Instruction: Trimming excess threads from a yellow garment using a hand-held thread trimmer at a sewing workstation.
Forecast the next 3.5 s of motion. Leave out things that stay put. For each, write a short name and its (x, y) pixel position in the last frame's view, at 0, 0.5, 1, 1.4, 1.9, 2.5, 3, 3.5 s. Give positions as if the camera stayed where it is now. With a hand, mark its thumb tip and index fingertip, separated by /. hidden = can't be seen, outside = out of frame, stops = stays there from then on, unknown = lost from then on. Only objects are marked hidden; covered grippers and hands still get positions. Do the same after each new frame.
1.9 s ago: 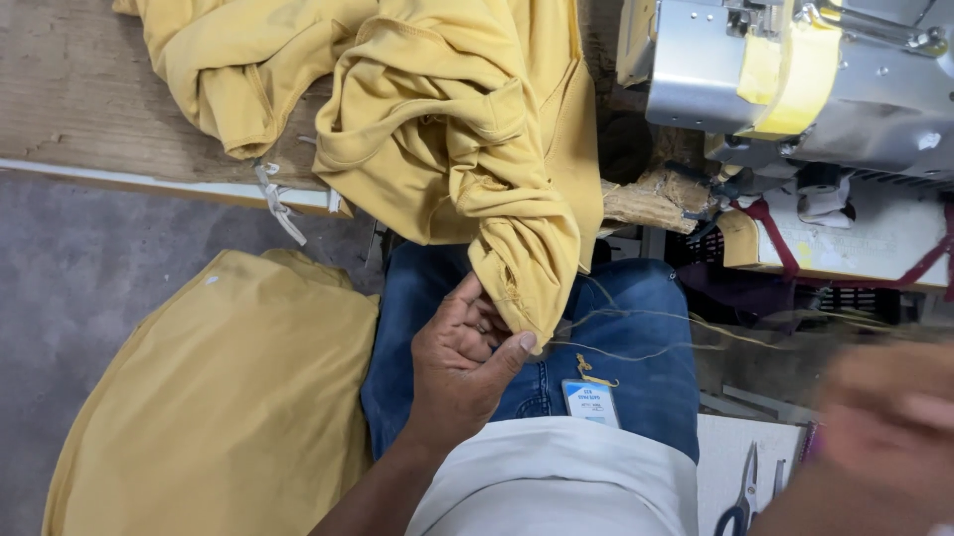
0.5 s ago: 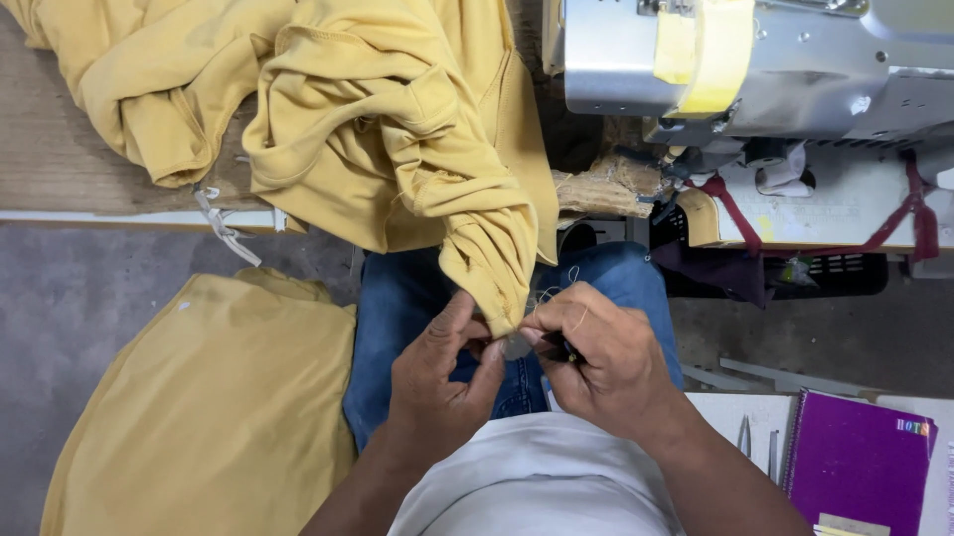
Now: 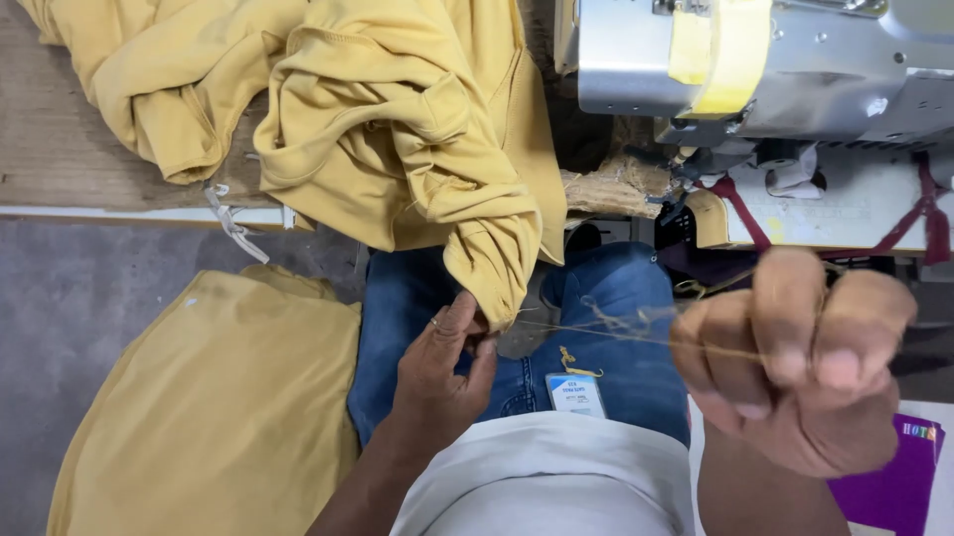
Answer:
black and yellow thread trimmer: (560, 350) (555, 350) (549, 350) (619, 295) (588, 303) (589, 372) (550, 333) (585, 354)
bunch of loose yellow threads: (663, 331) (769, 308) hidden hidden hidden (565, 291) (587, 306) (527, 333)
left hand: (489, 340)/(473, 298) (475, 307)/(474, 302) (488, 334)/(480, 299) (498, 303)/(505, 288) (485, 276)/(495, 305) (491, 269)/(501, 292) (503, 273)/(512, 297) (504, 283)/(503, 312)
right hand: (805, 366)/(799, 392) (924, 309)/(927, 330) (500, 350)/(517, 309) (569, 274)/(559, 273) (541, 275)/(539, 268) (548, 371)/(558, 388) (539, 301)/(523, 282) (548, 352)/(543, 356)

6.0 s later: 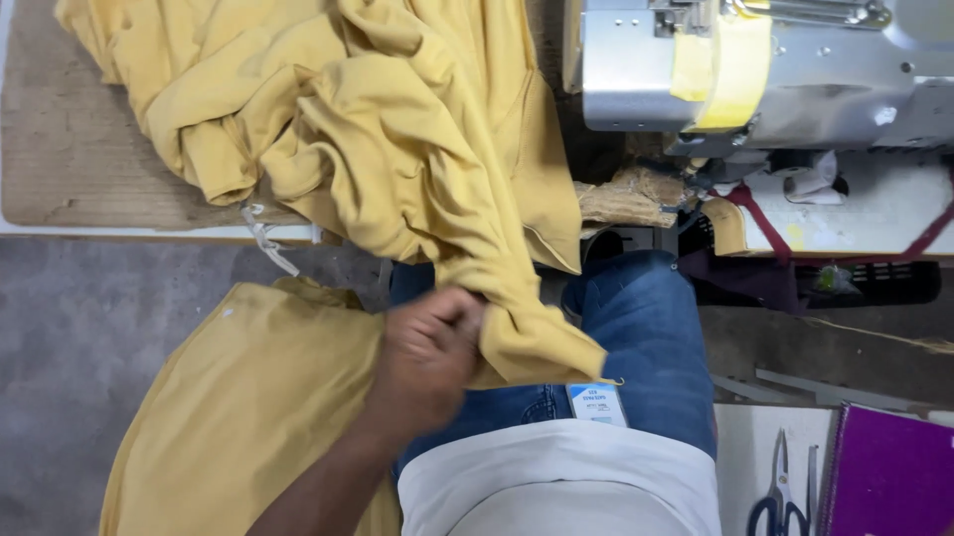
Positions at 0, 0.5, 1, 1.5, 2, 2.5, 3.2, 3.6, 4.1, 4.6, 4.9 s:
yellow shirt with neck label: (391, 149) (397, 136) (407, 116) (336, 111) (342, 113) (338, 120) (337, 126) stops
black and yellow thread trimmer: hidden hidden (671, 347) (653, 313) (616, 268) (644, 300) (578, 285) (577, 284) (576, 282) (576, 281) (595, 297)
bunch of loose yellow threads: hidden (714, 334) (605, 290) hidden hidden hidden hidden hidden hidden hidden hidden

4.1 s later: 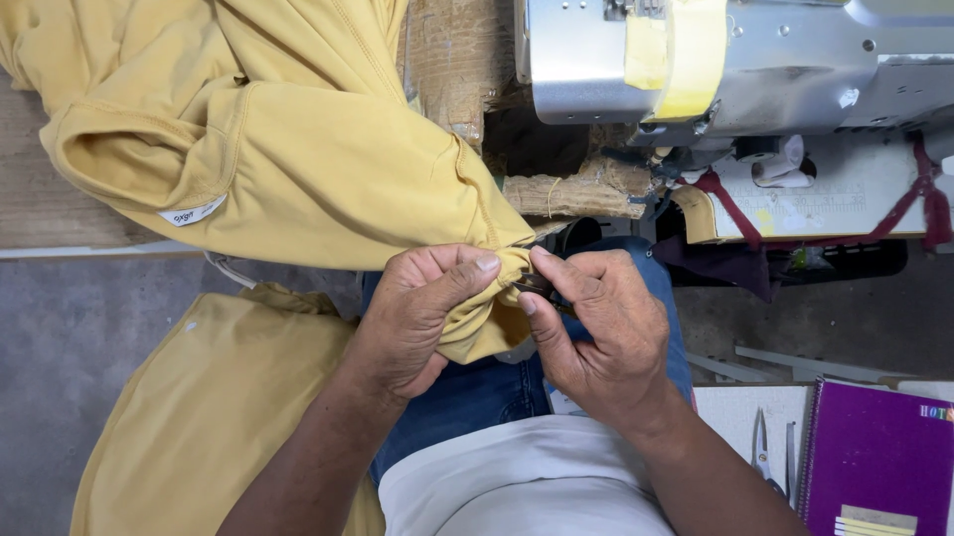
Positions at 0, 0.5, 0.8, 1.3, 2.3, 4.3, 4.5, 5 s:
yellow shirt with neck label: (276, 137) (275, 139) (274, 140) (279, 123) (271, 134) hidden (180, 157) (258, 119)
black and yellow thread trimmer: (544, 287) (544, 286) (565, 302) (691, 281) (638, 255) (369, 425) (544, 346) (594, 356)
left hand: (496, 264)/(507, 277) (498, 262)/(508, 275) (511, 262)/(518, 277) (493, 235)/(504, 249) (481, 283)/(483, 305) unknown
right hand: (530, 298)/(532, 250) (529, 292)/(530, 249) (534, 295)/(540, 266) (643, 315)/(670, 246) (615, 214)/(604, 233) (320, 440)/(311, 440) (478, 334)/(477, 326) (530, 343)/(545, 310)

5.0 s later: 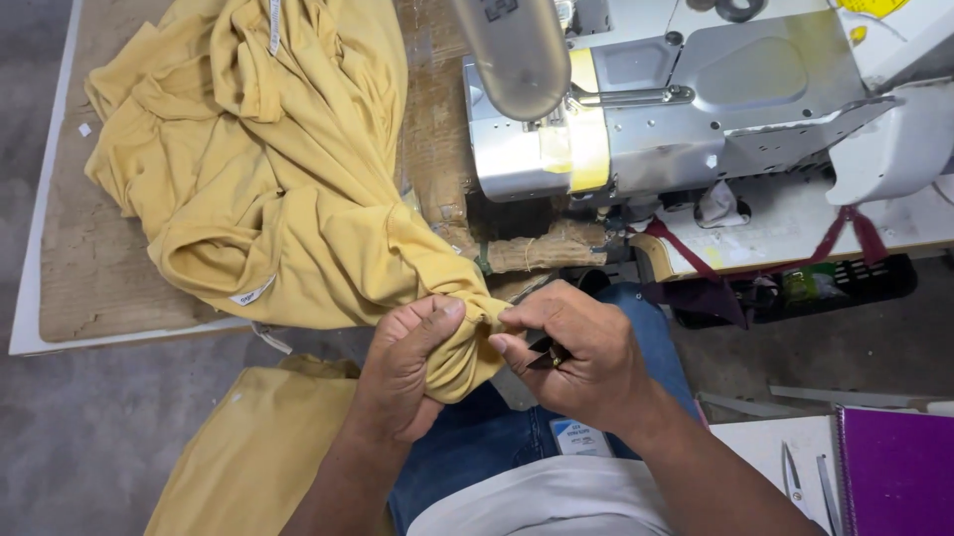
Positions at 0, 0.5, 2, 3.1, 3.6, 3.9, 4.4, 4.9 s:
black and yellow thread trimmer: (546, 353) (506, 312) (507, 319) (534, 356) (570, 277) (572, 331) (509, 337) (504, 334)
left hand: (460, 305)/(480, 313) (460, 292)/(480, 296) (472, 291)/(487, 303) (466, 313)/(477, 332) (471, 320)/(477, 346) (466, 318)/(478, 340) (468, 327)/(477, 340) (466, 328)/(480, 335)
right hand: (492, 346)/(503, 320) (488, 319)/(490, 278) (480, 316)/(479, 284) (480, 339)/(492, 346) (525, 269)/(543, 295) (525, 309)/(538, 329) (491, 343)/(488, 308) (489, 340)/(494, 309)

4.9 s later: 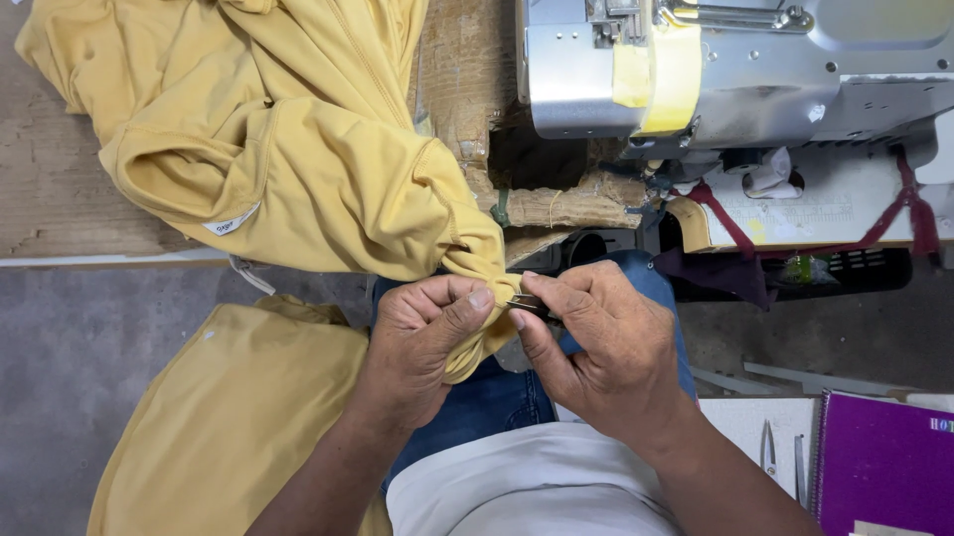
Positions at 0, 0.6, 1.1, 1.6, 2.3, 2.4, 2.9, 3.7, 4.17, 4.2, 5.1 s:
black and yellow thread trimmer: (537, 307) (536, 309) (539, 313) (534, 309) (531, 311) (530, 311) (554, 356) (536, 324) (525, 320) stops
left hand: (489, 296)/(501, 305) (494, 299)/(502, 310) (490, 298)/(498, 309) (492, 298)/(500, 309) (493, 298)/(500, 311) (494, 298)/(501, 310) (494, 294)/(497, 311) (478, 302)/(485, 316) (487, 307)/(491, 317) stops
right hand: (518, 312)/(528, 278) (521, 313)/(525, 282) (521, 323)/(526, 286) (519, 317)/(522, 282) (514, 317)/(516, 284) (511, 316)/(514, 283) (506, 362)/(519, 344) (511, 329)/(521, 296) (504, 327)/(514, 294) stops

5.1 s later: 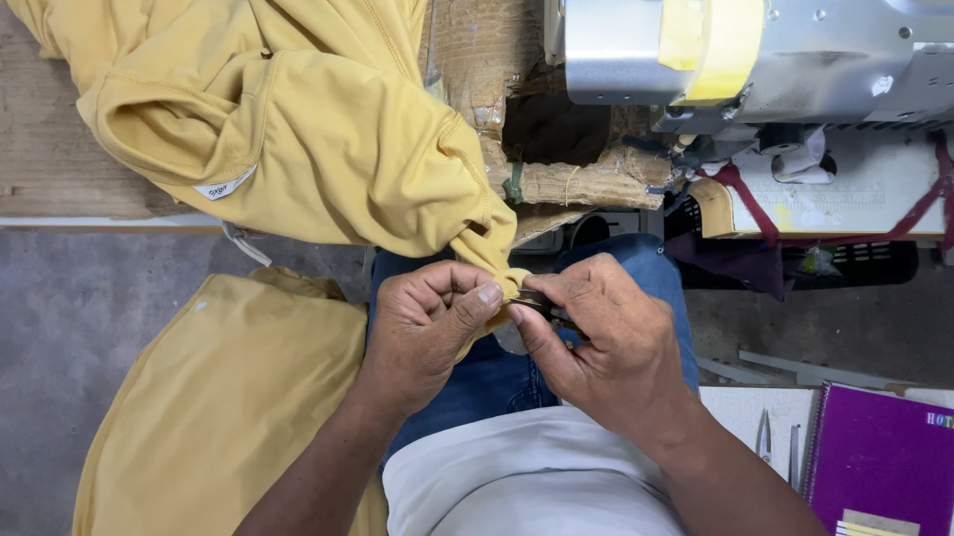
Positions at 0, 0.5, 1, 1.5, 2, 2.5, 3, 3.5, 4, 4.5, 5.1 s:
black and yellow thread trimmer: (541, 304) (543, 305) (544, 303) (595, 306) (572, 319) (625, 254) (561, 316) (542, 308) (545, 307) (606, 317) (573, 337)
right hand: (517, 310)/(525, 279) (517, 310)/(528, 281) (520, 306)/(528, 276) (551, 302)/(557, 287) (513, 312)/(527, 302) (579, 232)/(585, 244) (537, 326)/(534, 277) (527, 316)/(531, 277) (527, 318)/(533, 278) (550, 336)/(559, 292) (519, 323)/(533, 338)

